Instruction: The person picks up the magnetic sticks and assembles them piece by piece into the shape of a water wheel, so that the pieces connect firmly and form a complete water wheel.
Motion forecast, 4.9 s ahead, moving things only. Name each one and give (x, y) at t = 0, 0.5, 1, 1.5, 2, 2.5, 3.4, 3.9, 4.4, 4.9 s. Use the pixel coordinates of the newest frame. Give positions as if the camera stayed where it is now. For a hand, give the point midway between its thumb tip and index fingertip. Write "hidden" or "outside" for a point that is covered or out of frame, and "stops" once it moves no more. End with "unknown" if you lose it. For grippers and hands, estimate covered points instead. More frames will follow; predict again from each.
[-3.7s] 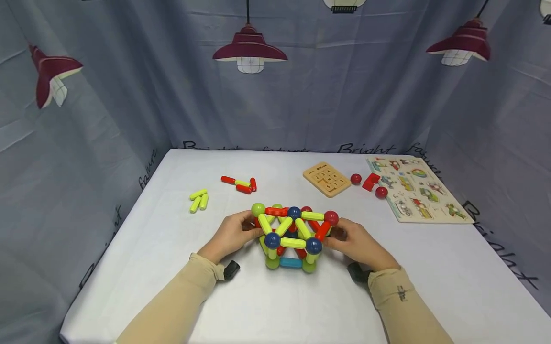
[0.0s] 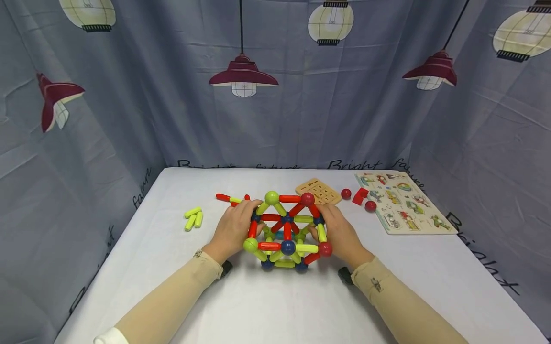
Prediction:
yellow-green magnetic stick: (199, 219) (206, 222) (212, 226) (258, 234) stops
yellow-green magnetic stick: (190, 223) (190, 223) (190, 223) (190, 223) (201, 225) (209, 227) (281, 231) (281, 236) stops
yellow-green magnetic stick: (193, 211) (193, 211) (193, 211) (193, 211) (193, 211) (193, 211) (193, 211) (193, 211) (198, 209) (230, 229)
left hand: (266, 214) (213, 221) (219, 225) (263, 237) (232, 215) (216, 229) (285, 235) (289, 240) (204, 206) (238, 230)
right hand: (316, 218) (333, 217) (331, 216) (330, 215) (330, 214) (330, 215) (326, 218) stops

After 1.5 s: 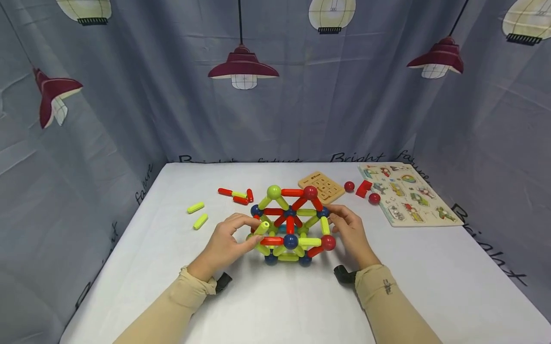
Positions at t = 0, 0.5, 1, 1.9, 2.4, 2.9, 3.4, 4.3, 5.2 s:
yellow-green magnetic stick: (201, 222) (207, 222) (211, 223) (284, 226) (285, 231) stops
yellow-green magnetic stick: (195, 207) (195, 207) (195, 207) (195, 207) (195, 207) (200, 205) (233, 225) (303, 233) (303, 232)
left hand: (266, 232) (235, 210) (218, 224) (288, 229) (293, 235) (206, 202) (241, 225) (309, 239) (246, 198)

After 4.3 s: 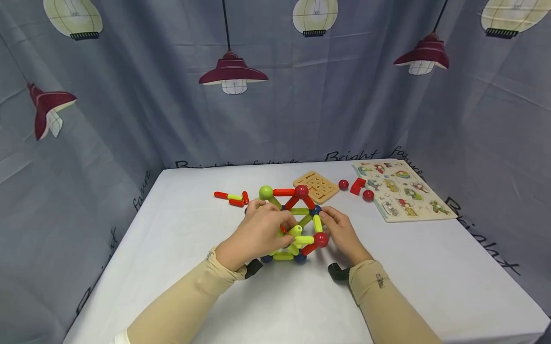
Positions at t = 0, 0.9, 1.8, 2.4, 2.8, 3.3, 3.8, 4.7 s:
red magnetic stick: (236, 204) (237, 203) (276, 215) (314, 226) (317, 230) stops
red magnetic ball: (368, 195) (368, 195) (368, 195) (368, 195) (368, 195) (368, 195) (368, 195) (347, 200)
left hand: (300, 237) (241, 200) (249, 220) (322, 229) (324, 233) unknown
right hand: (324, 211) (323, 211) (323, 212) (323, 212) (323, 213) (325, 210) (353, 197) (350, 198)

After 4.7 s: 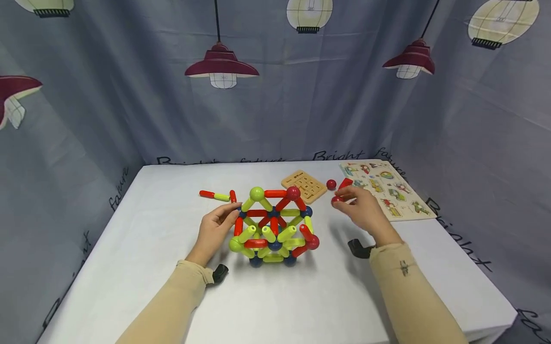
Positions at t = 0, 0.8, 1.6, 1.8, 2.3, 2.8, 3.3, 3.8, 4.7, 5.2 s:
red magnetic stick: (232, 196) (232, 196) (232, 196) (232, 196) (232, 196) (232, 196) (232, 196) (232, 196) (235, 203) (236, 207)
red magnetic ball: (337, 201) (299, 226) stops
red magnetic ball: (331, 184) (331, 184) (331, 184) (331, 188) (327, 198) (267, 219) (255, 224) (259, 228) stops
right hand: (339, 199) (311, 207) (338, 179) (335, 186) (332, 196) (275, 217) (261, 223) unknown

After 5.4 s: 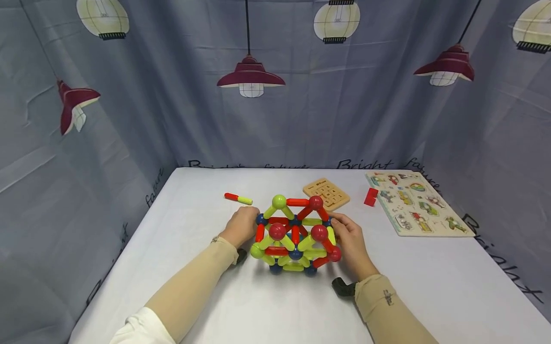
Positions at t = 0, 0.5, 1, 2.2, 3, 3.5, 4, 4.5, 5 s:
red magnetic stick: (268, 212) (300, 219) (300, 228) (298, 234) stops
yellow-green magnetic stick: (245, 201) (245, 201) (245, 201) (245, 201) (253, 198) (275, 215) stops
red magnetic stick: (231, 197) (231, 197) (231, 197) (231, 197) (231, 197) (231, 197) (231, 197) (245, 215) (264, 186)

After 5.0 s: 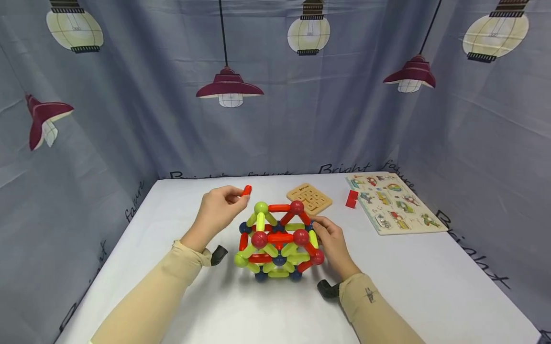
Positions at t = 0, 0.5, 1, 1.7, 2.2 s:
red magnetic stick: (246, 192) (282, 213) (292, 215) (300, 224) (300, 220)
left hand: (258, 200) (287, 218) (300, 217) (292, 219) unknown
right hand: (317, 221) (316, 221) (316, 221) (317, 221) (315, 257)

